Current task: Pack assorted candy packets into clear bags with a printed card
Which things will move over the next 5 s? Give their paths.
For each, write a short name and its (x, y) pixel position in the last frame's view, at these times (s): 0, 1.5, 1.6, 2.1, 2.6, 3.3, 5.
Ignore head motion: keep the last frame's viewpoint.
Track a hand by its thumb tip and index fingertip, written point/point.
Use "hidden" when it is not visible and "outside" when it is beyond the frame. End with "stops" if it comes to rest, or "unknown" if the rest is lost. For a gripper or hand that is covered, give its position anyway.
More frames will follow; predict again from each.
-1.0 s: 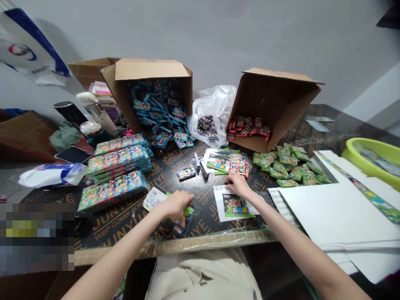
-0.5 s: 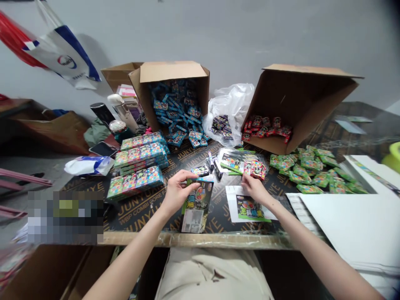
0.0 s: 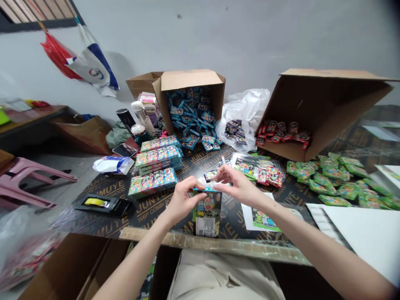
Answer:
clear candy bag with printed card: (207, 212) (206, 210) (203, 209) (154, 178) stops
clear candy bag with printed card: hidden hidden hidden (250, 166) (242, 158) (224, 220) (232, 210)
left hand: (206, 194)/(204, 193) (207, 199)/(205, 191) (201, 202)/(202, 196) (173, 181)/(171, 173) (232, 196)/(212, 164) (232, 221)/(236, 198) (224, 188)/(234, 191)
right hand: (216, 186)/(219, 179) (216, 180)/(216, 173) (233, 176)/(233, 170) (248, 173)/(251, 166) (246, 175)/(242, 166) (235, 222)/(237, 209) unknown

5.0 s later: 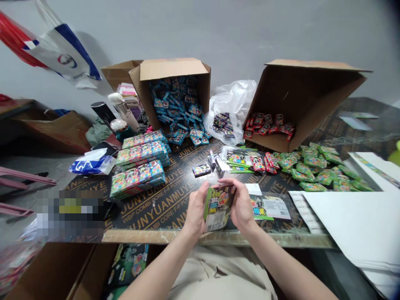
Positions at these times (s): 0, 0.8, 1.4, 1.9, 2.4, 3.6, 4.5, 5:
clear candy bag with printed card: (217, 205) (214, 208) (214, 211) (206, 211) (198, 208) (194, 197) (194, 199) (190, 200)
blue candy packet: hidden hidden hidden hidden hidden (189, 161) (227, 191) (223, 198)
left hand: (209, 183)/(220, 186) (212, 198)/(214, 191) (207, 205)/(210, 205) (195, 201)/(204, 197) (172, 203)/(169, 197) (194, 185)/(183, 170) (200, 213)/(201, 183) (197, 215)/(196, 182)

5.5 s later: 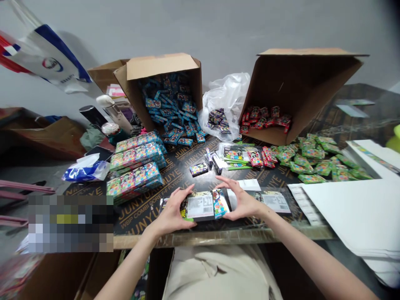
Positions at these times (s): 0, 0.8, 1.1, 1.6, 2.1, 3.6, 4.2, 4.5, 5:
clear candy bag with printed card: (189, 206) (190, 200) (182, 204) (187, 201) (187, 198) (183, 203) (186, 200) (193, 195) (190, 198)
dark purple candy packet: (217, 165) (217, 162) (210, 205) (221, 184) (212, 191) hidden hidden hidden hidden
red candy packet: (254, 157) (254, 157) (254, 157) (254, 157) (254, 157) (220, 191) (216, 195) (214, 186) hidden
left hand: (194, 223)/(194, 187) (200, 210)/(195, 181) (212, 198)/(211, 201) (204, 213)/(199, 183) (198, 211)/(195, 179) (219, 188)/(218, 194) (198, 214)/(196, 182) (201, 205)/(195, 176) (201, 205)/(197, 182)
right hand: (225, 216)/(216, 180) (223, 166)/(224, 154) (218, 194)/(210, 185) (224, 196)/(224, 175) (218, 205)/(218, 179) (218, 211)/(211, 175) (220, 208)/(214, 181) (217, 207)/(220, 175) (302, 167)/(312, 154)

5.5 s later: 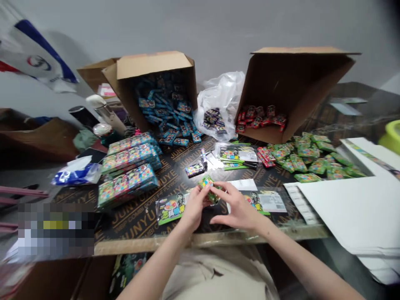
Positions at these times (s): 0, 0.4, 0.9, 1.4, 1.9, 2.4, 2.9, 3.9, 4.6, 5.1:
clear candy bag with printed card: (179, 206) (182, 203) (179, 207) (183, 203) (188, 189) (205, 208) stops
green candy packet: (209, 188) (217, 195) (206, 190) (217, 188) hidden hidden hidden hidden hidden hidden
left hand: (214, 188)/(217, 185) (202, 202)/(198, 185) (205, 191)/(207, 193) (201, 211)/(195, 183) (197, 198)/(185, 173) (193, 182)/(195, 182) (201, 183)/(199, 182) (198, 186)/(207, 183) stops
right hand: (214, 217)/(211, 185) (220, 209)/(214, 183) (208, 211)/(211, 186) (217, 203)/(215, 180) (215, 184)/(221, 162) (216, 176)/(217, 166) (213, 181)/(212, 178) (229, 183)/(229, 182) (225, 186)/(225, 186) (225, 187)/(226, 191)

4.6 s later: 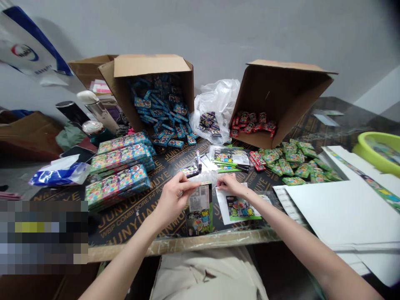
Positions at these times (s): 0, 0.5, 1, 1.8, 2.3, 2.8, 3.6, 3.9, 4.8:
clear candy bag with printed card: (200, 208) (200, 209) (198, 210) (193, 208) (183, 204) (198, 202) (203, 219) (204, 220) (173, 185)
left hand: (194, 188)/(202, 185) (194, 188)/(202, 185) (194, 190)/(192, 193) (186, 187)/(188, 179) (190, 222)/(199, 202) (194, 194)/(189, 181) (201, 203)/(207, 203) (199, 201)/(201, 204) (174, 204)/(175, 192)
right hand: (218, 188)/(219, 188) (219, 189)/(220, 193) (213, 172)/(216, 175) (222, 169)/(220, 163) (245, 184)/(243, 186) (232, 180)/(234, 165) (222, 193)/(216, 188) (210, 187)/(214, 188) (227, 165)/(228, 153)

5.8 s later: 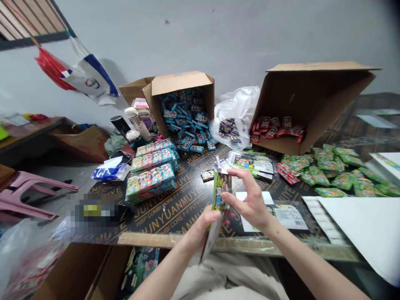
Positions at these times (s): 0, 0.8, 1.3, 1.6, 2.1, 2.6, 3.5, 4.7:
clear candy bag with printed card: (216, 204) (211, 232) (216, 225) (208, 201) (226, 201) (227, 207) (220, 209) (193, 200)
dark purple candy packet: (208, 176) (208, 176) (208, 176) (208, 176) (208, 176) (208, 176) (208, 176) (221, 196)
right hand: (224, 197)/(226, 177) (227, 231)/(219, 202) (218, 200)/(215, 198) (218, 216)/(212, 206) (235, 182)/(226, 179) (238, 192)/(234, 188) (237, 214)/(236, 189) (224, 213)/(221, 179)

